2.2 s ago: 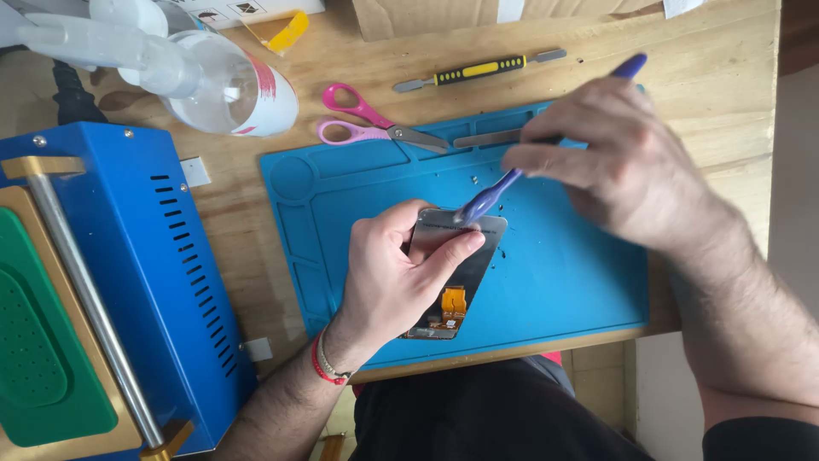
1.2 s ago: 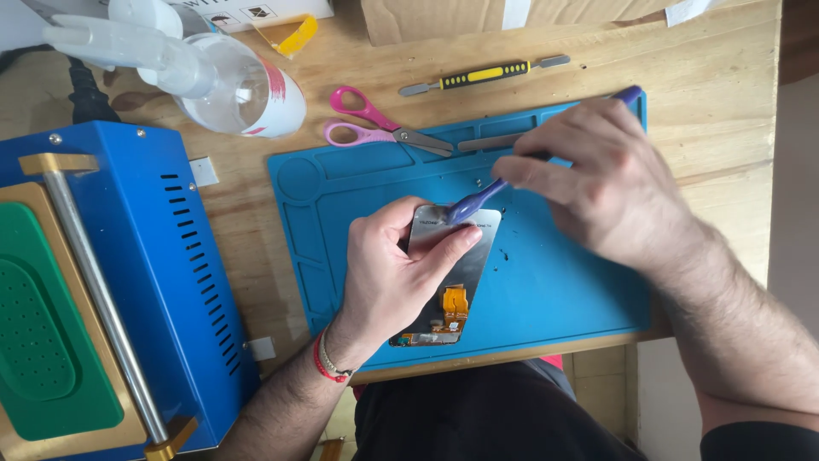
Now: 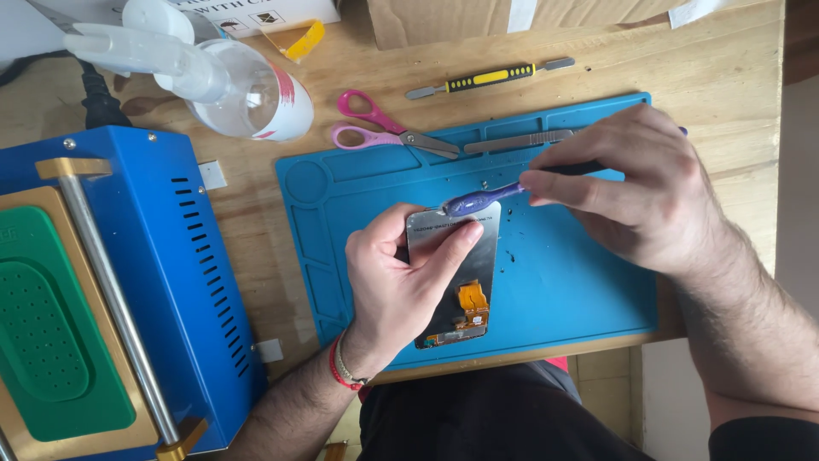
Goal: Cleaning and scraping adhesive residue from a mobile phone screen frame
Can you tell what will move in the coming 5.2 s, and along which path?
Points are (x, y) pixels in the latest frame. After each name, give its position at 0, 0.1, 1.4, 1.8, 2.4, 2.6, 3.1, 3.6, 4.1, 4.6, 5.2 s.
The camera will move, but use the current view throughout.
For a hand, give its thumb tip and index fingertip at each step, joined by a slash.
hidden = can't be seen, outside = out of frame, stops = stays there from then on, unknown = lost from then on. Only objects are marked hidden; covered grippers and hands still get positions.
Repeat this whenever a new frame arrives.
phone screen panel with orange flex cable: (453, 275) (457, 277) (458, 284) (461, 289) (461, 292) (461, 291) (450, 272) (448, 257) (455, 274) (455, 277) (459, 262)
purple toothbrush: (566, 170) (554, 180) (596, 146) (583, 153) (617, 123) (591, 136) (597, 44) stops
steel scalpel: (535, 138) (535, 138) (535, 138) (535, 138) (535, 138) (535, 138) (535, 138) (535, 138) (540, 135) (570, 133) (595, 145)
left hand: (479, 230)/(447, 245) (483, 233)/(443, 255) (497, 246)/(478, 248) (498, 257)/(477, 250) (501, 263)/(475, 260) (499, 255)/(483, 248) (454, 212)/(435, 221) (449, 208)/(437, 188) (468, 231)/(444, 209) (473, 235)/(444, 212) (480, 229)/(456, 205)
right hand: (530, 188)/(523, 188) (527, 194)/(516, 195) (576, 145)/(552, 181) (550, 176)/(539, 191) (593, 115)/(589, 135) (560, 148)/(555, 153) (516, 200)/(522, 173) (509, 178)/(514, 170) (558, 124)/(550, 133) (553, 180)/(562, 138) (538, 205)/(542, 186)

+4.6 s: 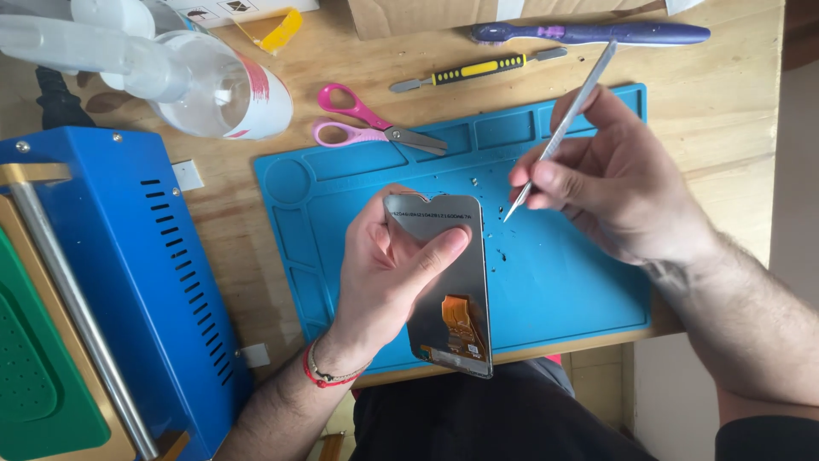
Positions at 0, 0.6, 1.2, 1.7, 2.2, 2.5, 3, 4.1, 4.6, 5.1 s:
phone screen panel with orange flex cable: (443, 282) (447, 266) (449, 250) (454, 248) (450, 250) (447, 249) (446, 251) (445, 254) (443, 246) (440, 248)
steel scalpel: (562, 129) (588, 143) (583, 128) (599, 132) (603, 135) (602, 140) (601, 144) (596, 127) (588, 135) (581, 137)
left hand: (461, 238)/(432, 213) (468, 231)/(444, 206) (465, 217)/(433, 211) (469, 214)/(434, 213) (466, 214)/(437, 197) (463, 210)/(433, 199) (460, 210)/(433, 200) (463, 213)/(434, 203) (456, 208)/(423, 191) (453, 204)/(424, 198)
right hand: (544, 178)/(554, 134) (529, 205)/(533, 185) (509, 183)/(523, 168) (504, 180)/(519, 170) (498, 182)/(519, 170) (493, 187)/(514, 173) (491, 191)/(507, 179) (491, 179)/(514, 166) (496, 193)/(508, 182) (489, 195)/(503, 180)

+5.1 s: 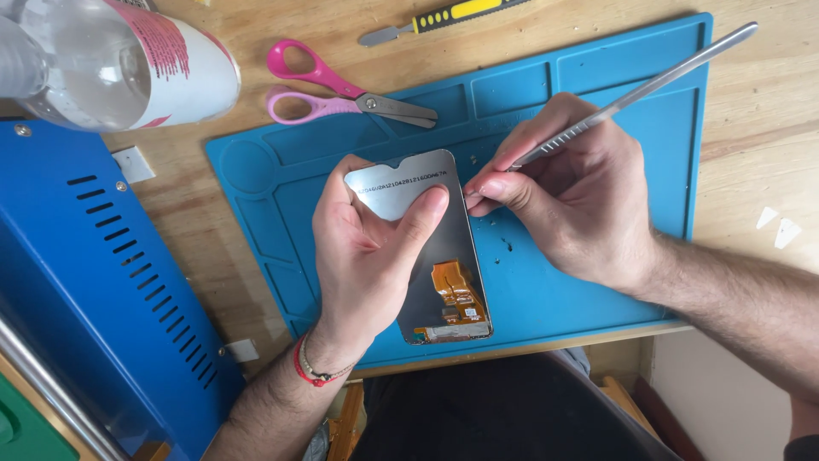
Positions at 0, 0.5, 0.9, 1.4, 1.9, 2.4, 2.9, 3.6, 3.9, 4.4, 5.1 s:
phone screen panel with orange flex cable: (425, 248) (425, 248) (425, 249) (425, 250) (415, 243) (408, 241) (404, 240) (375, 220) (394, 173) (404, 188) (379, 181)
steel scalpel: (608, 110) (622, 106) (616, 113) (618, 113) (593, 124) (576, 139) (584, 157) (560, 176) (581, 121) (605, 117) (587, 161)
left hand: (440, 195)/(404, 186) (438, 192)/(402, 183) (441, 195)/(403, 188) (443, 197)/(404, 185) (422, 187)/(384, 187) (405, 182)/(377, 161) (399, 182)/(370, 174) (351, 164)/(320, 155) (361, 181)/(349, 130) (446, 205)/(397, 144) (411, 185)/(372, 145)
right hand: (483, 186)/(502, 163) (491, 170)/(516, 155) (483, 183)/(508, 162) (483, 178)/(510, 161) (476, 202)/(498, 183) (474, 229)/(483, 210) (476, 243)/(480, 221) (467, 262)/(471, 245) (478, 208)/(488, 188) (485, 202)/(500, 179) (479, 242)/(483, 222)

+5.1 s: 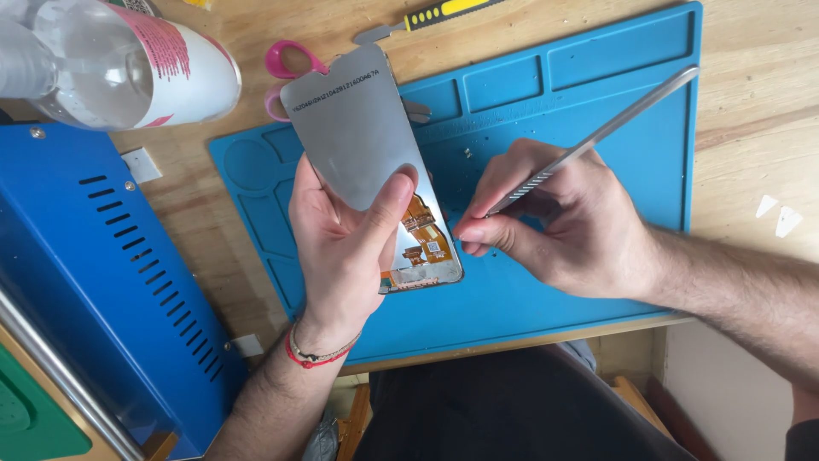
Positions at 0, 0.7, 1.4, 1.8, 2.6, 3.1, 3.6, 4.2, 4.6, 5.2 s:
phone screen panel with orange flex cable: (375, 177) (362, 171) (353, 168) (349, 167) (333, 169) (340, 140) (323, 179) (309, 138) (315, 134) (319, 135)
steel scalpel: (576, 152) (553, 164) (550, 155) (554, 149) (526, 168) (593, 108) (614, 105) (590, 92) (597, 95) (586, 100)
left hand: (406, 180)/(368, 142) (384, 176)/(344, 139) (382, 173)/(337, 140) (376, 172)/(329, 142) (349, 167)/(312, 154) (454, 244)/(292, 140) (476, 219)/(466, 204) (458, 198)/(458, 190) (455, 196)/(455, 191) (457, 199)/(460, 206)
right hand: (472, 235)/(476, 215) (467, 257)/(472, 242) (469, 249)/(472, 234) (469, 240)/(474, 221) (458, 258)/(467, 243) (482, 201)/(501, 171) (499, 193)/(519, 163) (490, 165)/(512, 143) (492, 172)/(511, 146) (491, 187)/(505, 162)

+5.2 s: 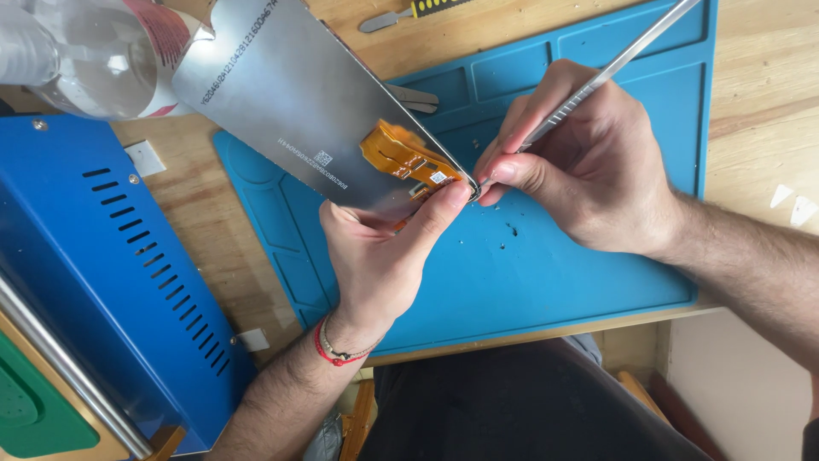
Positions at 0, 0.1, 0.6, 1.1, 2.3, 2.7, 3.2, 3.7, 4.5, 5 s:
phone screen panel with orange flex cable: (322, 122) (325, 114) (308, 107) (320, 107) (328, 103) (327, 102) (334, 103) (340, 106) (343, 104) (344, 101)
left hand: (464, 186)/(466, 194) (463, 185)/(466, 187) (447, 176)/(449, 172) (457, 179)/(465, 176) (459, 176)/(469, 172) (460, 179)/(468, 172) stops

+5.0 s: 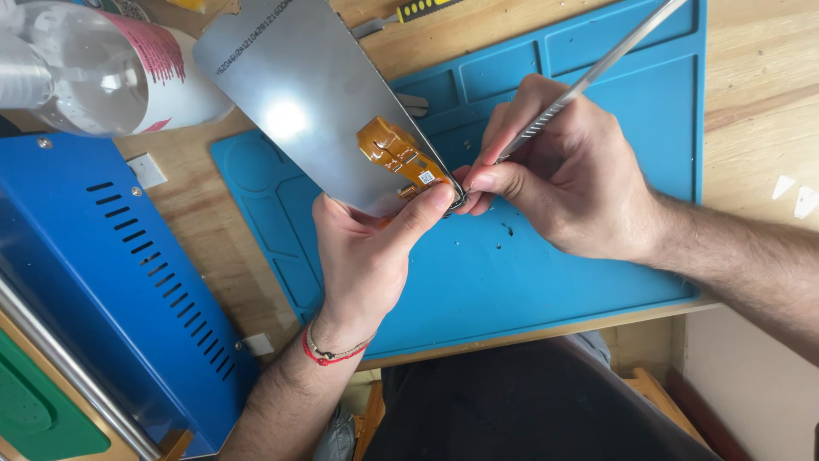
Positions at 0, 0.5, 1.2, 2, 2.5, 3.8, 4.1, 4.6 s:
phone screen panel with orange flex cable: (330, 111) (332, 114) (315, 110) (298, 149) (304, 138) stops
steel scalpel: (578, 87) (567, 90) (544, 84) (574, 78) (583, 81) (557, 160) (545, 171) (552, 151)
left hand: (450, 189)/(459, 181) (449, 189)/(463, 181) (431, 184)/(425, 171) (445, 191)/(443, 177) stops
right hand: (477, 179)/(493, 161) (474, 185)/(491, 166) (477, 197)/(480, 175) (491, 149)/(510, 114) (489, 153)/(515, 127) (473, 209)/(469, 157) (480, 170)/(484, 176) (481, 158)/(474, 156)

